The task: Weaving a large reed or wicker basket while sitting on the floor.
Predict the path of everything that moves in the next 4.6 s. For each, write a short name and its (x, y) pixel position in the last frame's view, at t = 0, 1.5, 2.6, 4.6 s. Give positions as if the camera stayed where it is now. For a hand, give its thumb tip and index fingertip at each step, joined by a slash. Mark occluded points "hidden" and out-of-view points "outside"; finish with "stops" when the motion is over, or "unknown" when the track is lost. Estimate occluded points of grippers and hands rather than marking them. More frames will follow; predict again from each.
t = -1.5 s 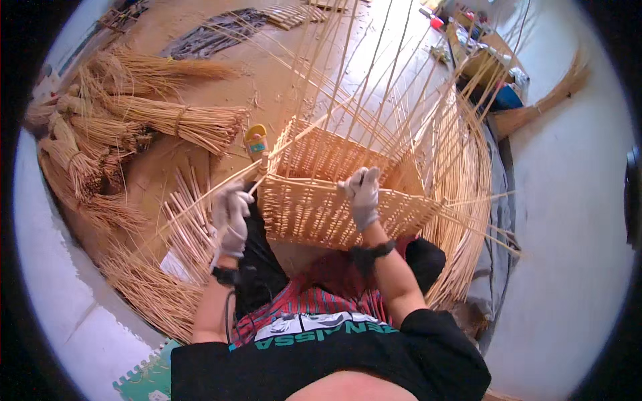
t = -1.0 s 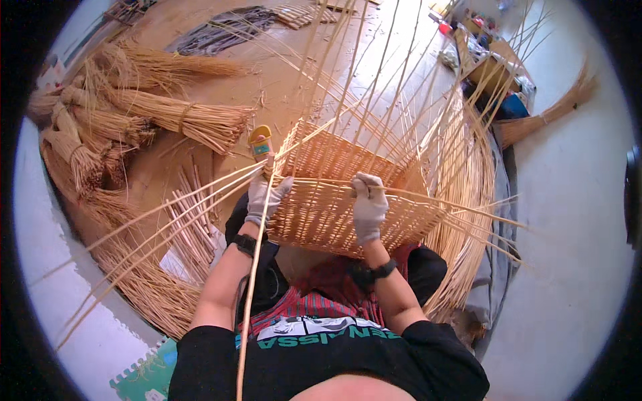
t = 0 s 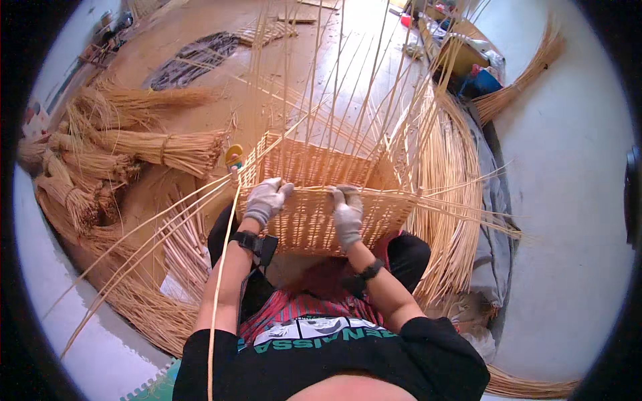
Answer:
rectangular woven wicker basket: (321, 196) (329, 200) (334, 199) (315, 201)
left hand: (287, 178)/(280, 180) (362, 207)/(375, 182) (386, 207)/(408, 194) (229, 219)/(229, 206)
right hand: (335, 189)/(335, 188) (387, 168)/(391, 154) (460, 184)/(459, 177) (308, 162)/(302, 159)

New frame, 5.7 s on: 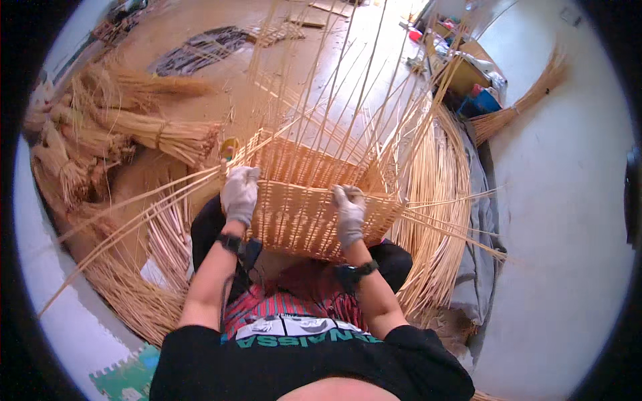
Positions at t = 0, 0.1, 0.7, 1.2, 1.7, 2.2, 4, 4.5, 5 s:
left hand: (264, 168)/(258, 168) (280, 169)/(275, 166) (306, 174)/(298, 162) (335, 189)/(327, 175) (359, 209)/(378, 194) (227, 190)/(226, 188) (248, 175)/(238, 167) (255, 190)/(252, 185) (285, 180)/(274, 187)
right hand: (336, 191)/(339, 189) (343, 195)/(348, 196) (373, 212)/(373, 208) (397, 205)/(399, 199) (431, 211)/(431, 205) (363, 203)/(380, 185) (260, 119)/(282, 87) (331, 196)/(333, 193) (349, 183)/(361, 171)

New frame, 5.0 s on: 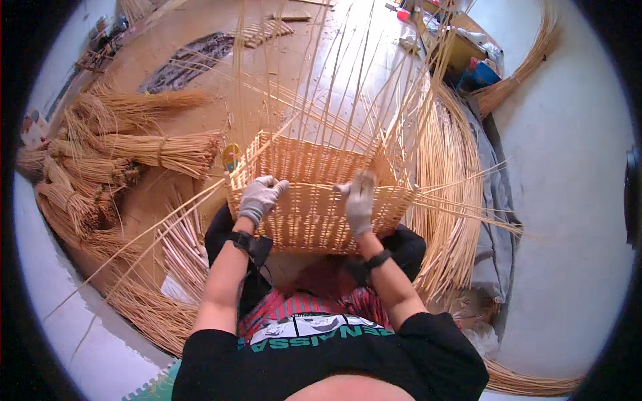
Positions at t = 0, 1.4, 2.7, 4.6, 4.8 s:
rectangular woven wicker basket: (316, 194) (330, 198) (329, 194) (339, 191) (322, 188)
left hand: (284, 182)/(275, 190) (375, 190)/(374, 169) (245, 208)/(240, 186) (285, 178)/(275, 185) (290, 169)/(274, 172)
right hand: (350, 175)/(361, 161) (422, 187)/(429, 183) (257, 139)/(291, 144) (311, 158)/(316, 151) (337, 175)/(334, 172)

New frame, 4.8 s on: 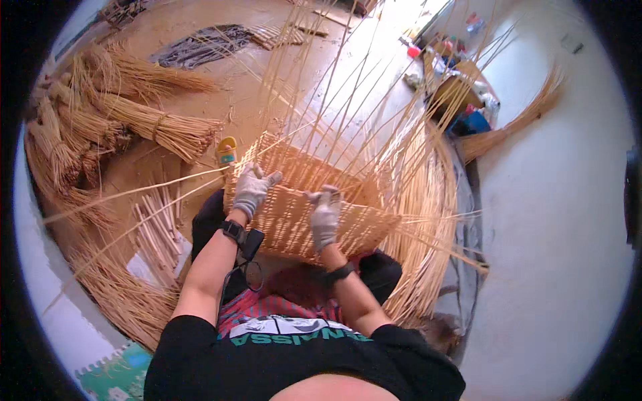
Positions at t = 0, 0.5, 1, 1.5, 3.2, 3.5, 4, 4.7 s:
rectangular woven wicker basket: (306, 200) (304, 202) (308, 208) (314, 209) (319, 212) (308, 206) stops
left hand: (278, 176)/(263, 174) (307, 188)/(300, 191) (326, 215)/(346, 198) (358, 223)/(375, 206) (250, 182)/(244, 173) (250, 178)/(245, 170) (292, 193)/(284, 195) (315, 212)/(332, 199)
right hand: (323, 191)/(321, 188) (338, 166)/(343, 150) (365, 181)/(376, 162) (404, 188)/(411, 174) (267, 143)/(269, 125) (306, 204)/(304, 195) (318, 159)/(326, 142) (378, 215)/(390, 205)

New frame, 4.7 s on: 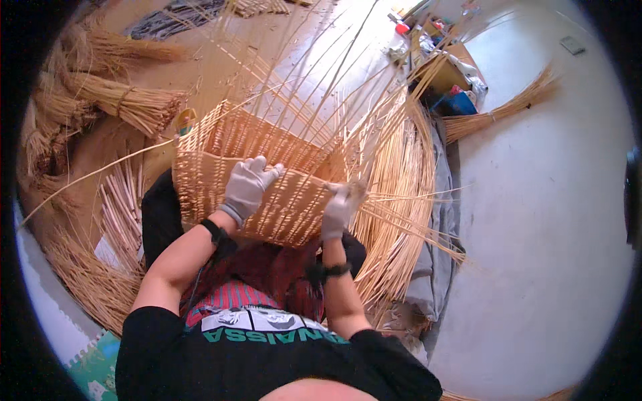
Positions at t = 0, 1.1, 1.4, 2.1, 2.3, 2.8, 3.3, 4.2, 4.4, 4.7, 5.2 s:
left hand: (267, 180)/(285, 165) (296, 198)/(311, 182) (176, 169)/(175, 152) (181, 163)/(180, 151) (180, 166)/(178, 153) (177, 164)/(176, 158) (215, 148)/(205, 157) (283, 187)/(305, 166) (300, 190)/(323, 172) (322, 192)/(341, 173) (346, 200)/(360, 188)
right hand: (340, 184)/(353, 173) (372, 186)/(380, 180) (220, 157)/(231, 136) (212, 105)/(214, 97) (213, 114)/(209, 110) (242, 155)/(228, 162) (240, 99)/(243, 66) (333, 142)/(349, 121) (364, 192)/(374, 184) (381, 163)/(386, 151) (370, 222)/(384, 216)

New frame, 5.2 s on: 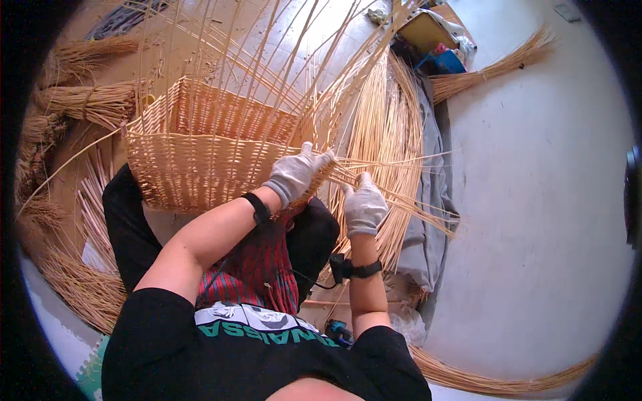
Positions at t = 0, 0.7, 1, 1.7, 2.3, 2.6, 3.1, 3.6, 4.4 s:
rectangular woven wicker basket: (221, 148) (223, 149) (212, 146) (209, 139) (200, 147) (206, 146) (210, 148) (211, 149) (227, 155)
left hand: (314, 164)/(329, 150) (233, 177)/(243, 160) (119, 150)/(116, 130) (153, 137)/(148, 136) (144, 119)/(139, 106) (163, 102)/(154, 114) (188, 123)/(181, 131) (211, 156)/(231, 132) (305, 167)/(328, 150)
right hand: (344, 187)/(361, 180) (319, 167)/(338, 148) (140, 181)/(130, 151) (207, 138)/(204, 133) (234, 144)/(228, 142) (220, 147)/(216, 144) (208, 72)/(214, 41) (278, 104)/(290, 84) (369, 149)/(387, 139)

